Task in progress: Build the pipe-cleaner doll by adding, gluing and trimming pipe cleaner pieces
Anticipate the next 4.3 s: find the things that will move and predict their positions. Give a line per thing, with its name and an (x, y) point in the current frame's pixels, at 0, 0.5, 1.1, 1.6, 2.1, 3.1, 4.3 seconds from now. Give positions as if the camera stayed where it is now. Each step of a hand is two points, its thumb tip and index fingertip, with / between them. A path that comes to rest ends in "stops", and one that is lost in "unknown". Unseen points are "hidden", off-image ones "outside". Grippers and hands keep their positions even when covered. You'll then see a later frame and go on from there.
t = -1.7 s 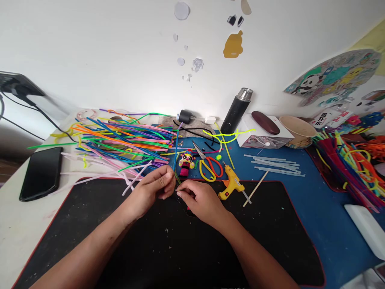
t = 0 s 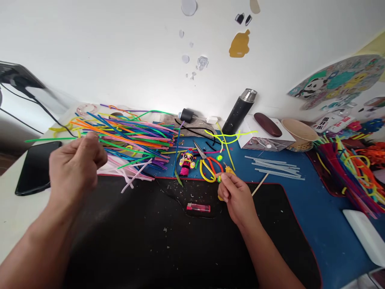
small yellow-green pipe cleaner ball: (220, 179) (195, 183) (229, 178) (204, 181) (194, 181) (193, 183) (192, 189)
left hand: (97, 135)/(93, 161) (199, 189)/(198, 191) (129, 153)/(132, 164) (175, 174)/(184, 165) (200, 185)/(198, 194) (198, 185)/(195, 190) (196, 191)/(190, 193)
right hand: (221, 172)/(217, 178) (196, 175)/(191, 183) (229, 172)/(224, 177) (205, 174)/(201, 180) (196, 176)/(190, 180) (195, 181)/(194, 185) (193, 183)/(193, 188)

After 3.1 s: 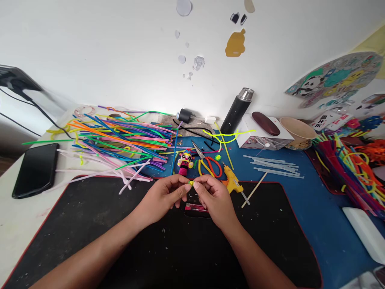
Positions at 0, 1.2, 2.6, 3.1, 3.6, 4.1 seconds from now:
left hand: (195, 185)/(193, 190) (194, 191)/(189, 193) (192, 187)/(185, 196) (193, 187)/(184, 192) (195, 186)/(189, 191) (192, 183)/(186, 186)

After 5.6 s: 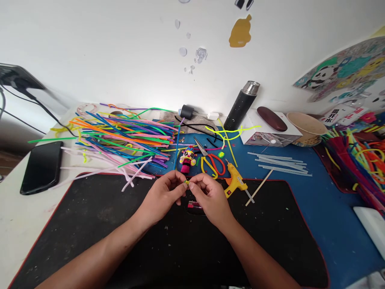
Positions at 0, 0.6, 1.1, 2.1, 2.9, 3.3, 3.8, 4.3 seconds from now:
left hand: (193, 182)/(187, 184) (192, 182)/(187, 183) (192, 181)/(186, 182) (191, 183)/(187, 184) (190, 183)/(186, 183) (190, 184)/(187, 184) (189, 182)/(184, 185) (173, 158)/(190, 152)

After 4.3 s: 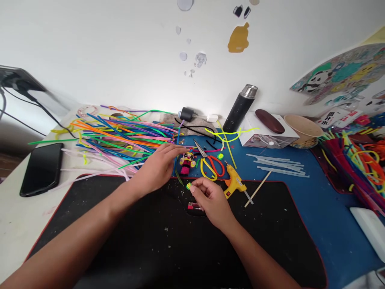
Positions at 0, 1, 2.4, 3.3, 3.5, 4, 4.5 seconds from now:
small yellow-green pipe cleaner ball: (189, 186) (193, 183) (196, 172) stops
pink and yellow pipe-cleaner doll: (187, 162) (190, 165) (189, 170) stops
left hand: (173, 159)/(190, 153) (184, 162)/(193, 159) (185, 167)/(195, 172) (187, 166)/(192, 170) (190, 165)/(191, 170) stops
right hand: (189, 186)/(191, 192) (193, 182)/(195, 188) (200, 172)/(200, 176) (198, 170)/(200, 174) (199, 171)/(200, 171) (199, 171)/(197, 172) (198, 172)/(197, 172)

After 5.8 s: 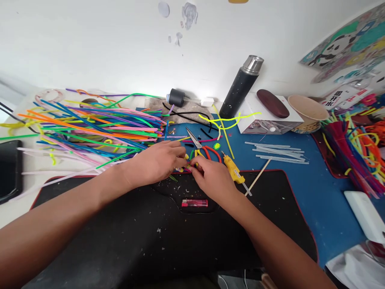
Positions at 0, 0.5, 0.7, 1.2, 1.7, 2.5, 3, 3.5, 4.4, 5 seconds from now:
small yellow-green pipe cleaner ball: (189, 163) (187, 167) (187, 166) (187, 166) (188, 166) (187, 166) (181, 186) (179, 189) (187, 184) (185, 179)
left hand: (176, 164)/(190, 169) (167, 155)/(180, 159) (161, 159)/(173, 165) (156, 183)/(170, 189) (159, 189)/(172, 195) (161, 189)/(173, 193) (181, 196)/(180, 197) (180, 192)/(178, 196) (173, 164)/(183, 157) (176, 166)/(181, 158)
right hand: (192, 168)/(191, 168) (190, 169)/(190, 167) (191, 169)/(189, 168) (192, 169)/(190, 166) (192, 168)/(191, 167) (190, 168)/(191, 169) (182, 187)/(184, 188) (180, 190)/(182, 192) (192, 183)/(188, 185) (190, 172)/(187, 168)

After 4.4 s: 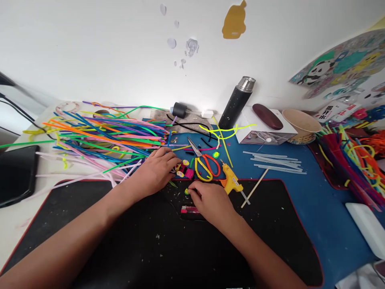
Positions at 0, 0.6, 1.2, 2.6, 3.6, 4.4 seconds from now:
pink and yellow pipe-cleaner doll: (182, 169) (182, 170) (182, 173) (179, 171) (182, 172) (175, 174)
left hand: (174, 170)/(184, 164) (178, 172)/(182, 165) (175, 174)/(181, 168) (177, 174)/(177, 169) (174, 175)/(185, 166) (179, 185)/(179, 180)
right hand: (191, 189)/(188, 192) (190, 178)/(187, 174) (189, 176)/(185, 170) (186, 172)/(178, 175) (188, 174)/(189, 176) (182, 178)/(184, 188)

